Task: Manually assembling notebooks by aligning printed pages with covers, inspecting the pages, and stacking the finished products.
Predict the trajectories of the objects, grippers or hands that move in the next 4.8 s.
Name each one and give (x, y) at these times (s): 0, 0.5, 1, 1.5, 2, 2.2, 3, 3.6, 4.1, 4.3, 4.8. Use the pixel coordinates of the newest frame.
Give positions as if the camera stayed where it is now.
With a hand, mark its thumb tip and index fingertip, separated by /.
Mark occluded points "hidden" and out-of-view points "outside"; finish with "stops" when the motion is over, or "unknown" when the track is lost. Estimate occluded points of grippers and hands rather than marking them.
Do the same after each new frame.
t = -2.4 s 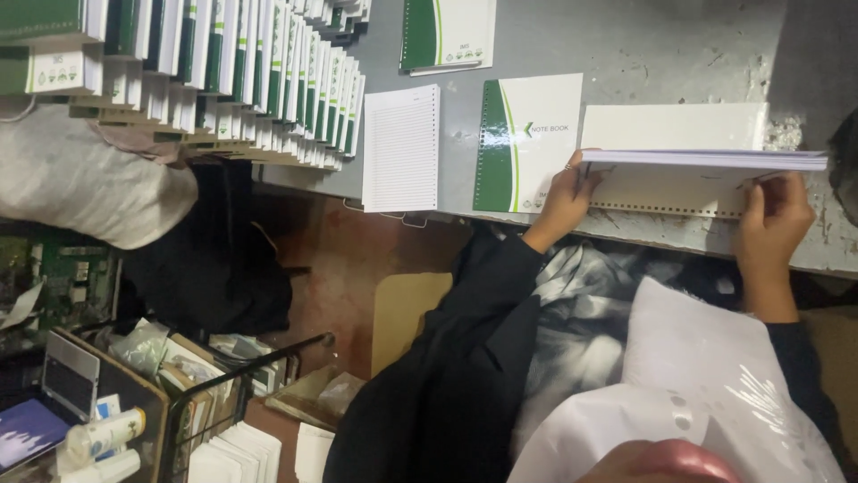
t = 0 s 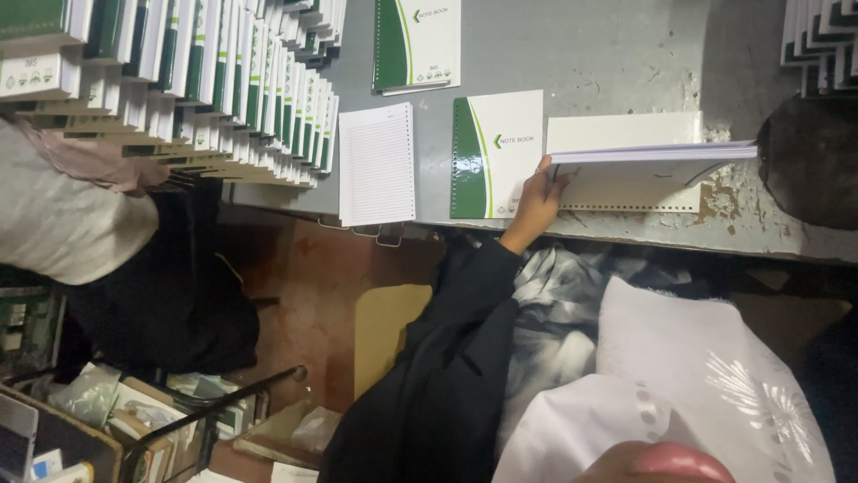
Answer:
punched block of printed pages: (641, 172) (640, 177) (637, 172) (635, 180) (623, 155) stops
green and white notebook front cover: (497, 154) (497, 154) (497, 154) (497, 154) (497, 154) (497, 154) (497, 154) (497, 154) (494, 152) (493, 155) (461, 144)
left hand: (567, 173)/(563, 156) (565, 174)/(567, 163) (560, 174)/(561, 154) (550, 173)/(564, 159) (554, 166)/(537, 148) (555, 167)/(539, 152) (541, 168)/(540, 155) (540, 166)/(539, 168) (513, 171)/(463, 139) (503, 174)/(445, 138) (435, 166)/(415, 152)

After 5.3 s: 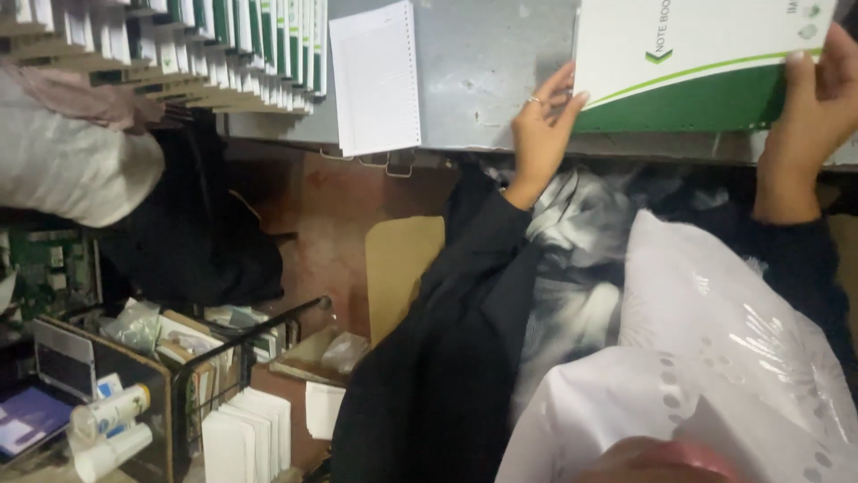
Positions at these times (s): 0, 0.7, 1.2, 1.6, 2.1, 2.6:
punched block of printed pages: hidden hidden hidden hidden (656, 132) (659, 73)
green and white notebook front cover: (694, 56) (670, 61) (647, 132) (634, 156) (657, 158) (657, 92)
white punched back cover: hidden hidden hidden hidden (656, 124) (659, 63)
left hand: (578, 98)/(563, 64) (577, 108)/(562, 77) (549, 161)/(537, 130) (532, 176)/(531, 172) (548, 178)/(538, 146) (555, 113)/(539, 82)
right hand: (785, 60)/(820, 28) (778, 74)/(816, 34) (730, 169)/(766, 145) (698, 196)/(721, 179) (714, 184)/(731, 178) (722, 119)/(736, 103)

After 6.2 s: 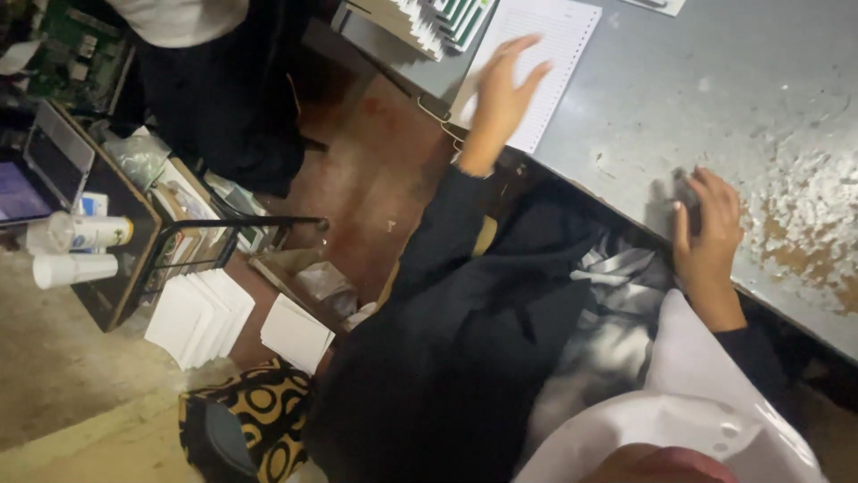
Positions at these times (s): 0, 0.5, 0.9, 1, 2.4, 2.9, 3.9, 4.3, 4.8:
green and white notebook front cover: (654, 4) (690, 2) (713, 0) outside (748, 144) (738, 151) (804, 230) (801, 188) (720, 95)
right hand: (679, 204)/(687, 183) (671, 202)/(688, 179) (679, 202)/(702, 178) (702, 204)/(726, 180) (663, 215)/(715, 188) (723, 226)/(774, 208) (779, 298)/(825, 281) (770, 302)/outside (713, 150)/(717, 108)

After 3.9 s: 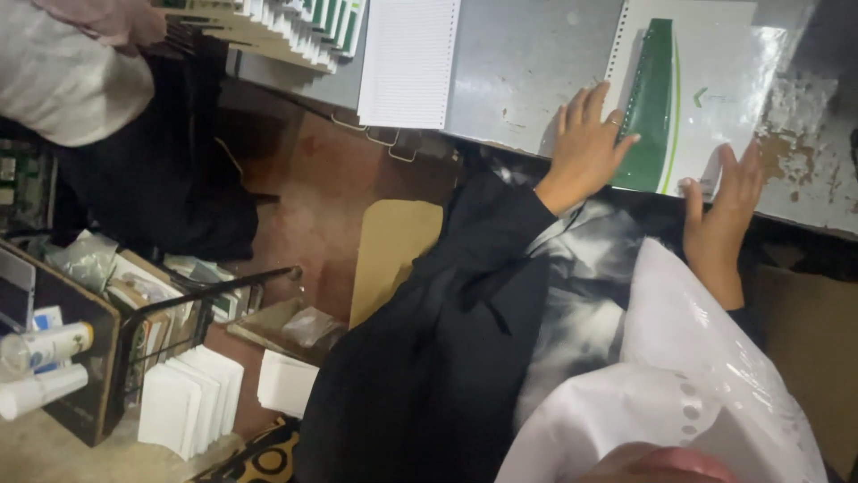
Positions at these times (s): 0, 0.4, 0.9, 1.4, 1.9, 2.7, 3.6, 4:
green and white notebook front cover: (693, 110) (667, 70) (567, 14) (525, 5) stops
punched block of printed pages: (684, 16) (684, 16) (684, 16) (684, 16) (690, 114) (738, 105) (608, 108) (641, 112)
white punched back cover: hidden hidden (676, 20) (676, 20) (676, 20) (651, 67) (765, 90) (765, 90)
left hand: (637, 134)/(620, 112) (589, 105)/(590, 107) (528, 97)/(533, 83) (505, 85)/(511, 75) (640, 75)/(650, 32) (616, 154)/(626, 51) (565, 136)/(576, 107) (558, 176)/(595, 118)
right hand: (694, 176)/(724, 146) (677, 177)/(770, 147) (578, 62)/(565, 23) (539, 129)/(548, 79) (668, 201)/(646, 199) (735, 177)/(753, 157) (622, 219)/(621, 189) (713, 182)/(726, 143)

